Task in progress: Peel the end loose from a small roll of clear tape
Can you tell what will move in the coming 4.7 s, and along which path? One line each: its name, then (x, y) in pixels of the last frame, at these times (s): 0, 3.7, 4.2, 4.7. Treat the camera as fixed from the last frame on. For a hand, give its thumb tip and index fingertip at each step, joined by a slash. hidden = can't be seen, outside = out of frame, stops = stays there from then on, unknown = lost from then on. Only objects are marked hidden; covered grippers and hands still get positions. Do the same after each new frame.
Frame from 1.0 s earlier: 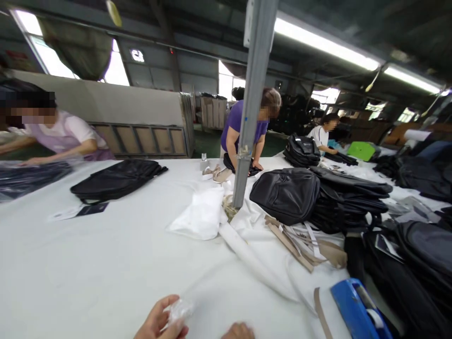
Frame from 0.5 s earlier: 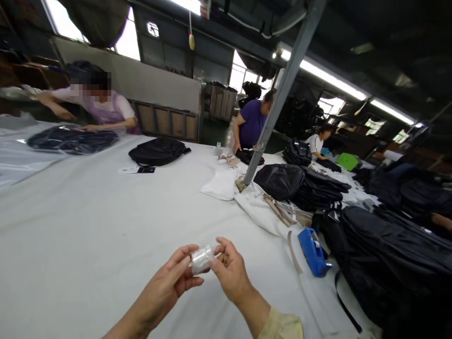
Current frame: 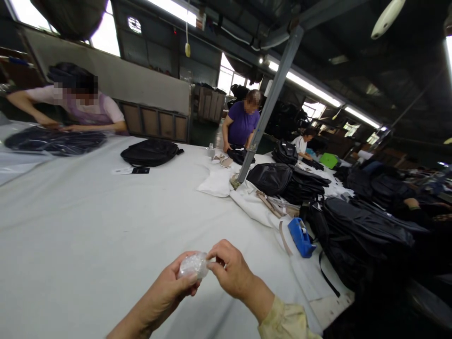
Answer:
small roll of clear tape: (193, 267) hidden (219, 186) (214, 209)

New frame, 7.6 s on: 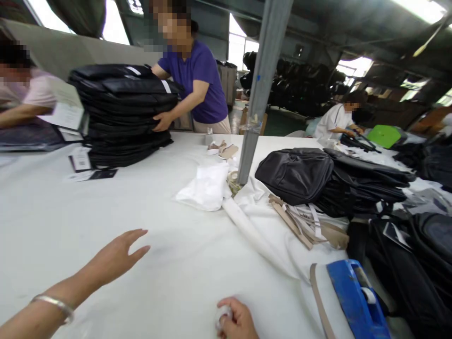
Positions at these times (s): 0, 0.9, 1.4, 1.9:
left hand: (148, 245)/(145, 233) outside unknown

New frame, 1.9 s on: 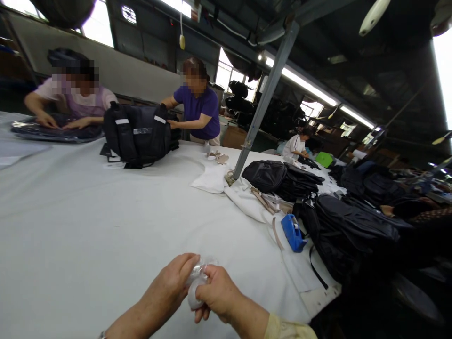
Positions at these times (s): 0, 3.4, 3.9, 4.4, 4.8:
small roll of clear tape: (197, 293) (247, 231) (242, 254) (244, 260) (259, 260)
clear plastic tape ring: (194, 272) hidden (235, 239) (223, 253) (249, 244)
right hand: (196, 297)/(188, 283) (243, 227)/(242, 228) (240, 254)/(235, 249) (247, 264)/(242, 257) (260, 258)/(256, 249)

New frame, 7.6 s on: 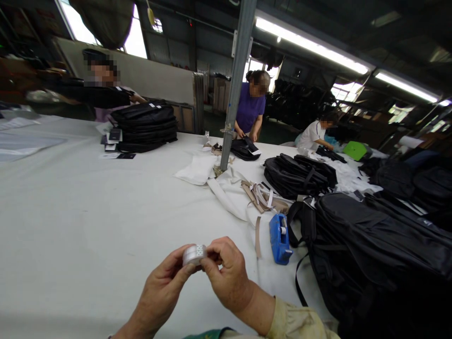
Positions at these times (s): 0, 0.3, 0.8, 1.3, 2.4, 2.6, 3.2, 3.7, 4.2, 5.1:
small roll of clear tape: (194, 255) (195, 261) (197, 257) (194, 253) (194, 258) (196, 261) (193, 265) stops
left hand: (195, 262)/(194, 248) (184, 267)/(196, 257) (195, 266)/(198, 263) (191, 251)/(198, 250) (192, 263)/(197, 255) (191, 266)/(198, 252) (191, 271)/(195, 258) (187, 260)/(196, 256) stops
right hand: (206, 261)/(205, 256) (208, 260)/(205, 253) (199, 259)/(204, 263) (202, 281)/(206, 281) (200, 267)/(202, 245) (196, 273)/(197, 260) (195, 280)/(195, 263) (197, 267)/(193, 268) (196, 264)/(196, 274) (198, 261)/(194, 278)

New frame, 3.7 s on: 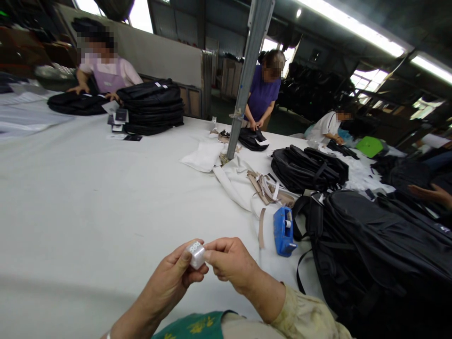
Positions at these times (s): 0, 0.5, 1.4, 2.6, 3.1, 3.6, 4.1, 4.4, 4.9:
small roll of clear tape: (196, 254) (198, 255) (197, 257) (197, 258) (197, 263) (196, 269) (195, 265) stops
left hand: (192, 248)/(201, 244) (194, 250)/(202, 247) (193, 252)/(202, 246) (191, 253)/(201, 247) (192, 258)/(202, 252) (194, 265)/(204, 260) (191, 262)/(201, 254) (192, 261)/(202, 254) (190, 257)/(201, 250)
right hand: (202, 256)/(198, 257) (201, 254)/(201, 264) (204, 252)/(199, 267) (206, 252)/(201, 269) (205, 259)/(199, 274) (205, 261)/(197, 277) (207, 262)/(197, 271) stops

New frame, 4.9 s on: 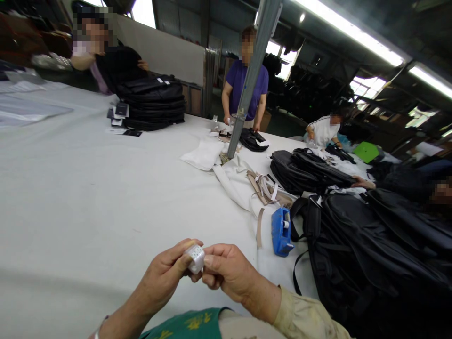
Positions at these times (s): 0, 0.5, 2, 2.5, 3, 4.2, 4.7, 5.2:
small roll of clear tape: (195, 259) (196, 260) hidden (185, 291) (185, 308) (184, 309) (185, 305) (189, 311)

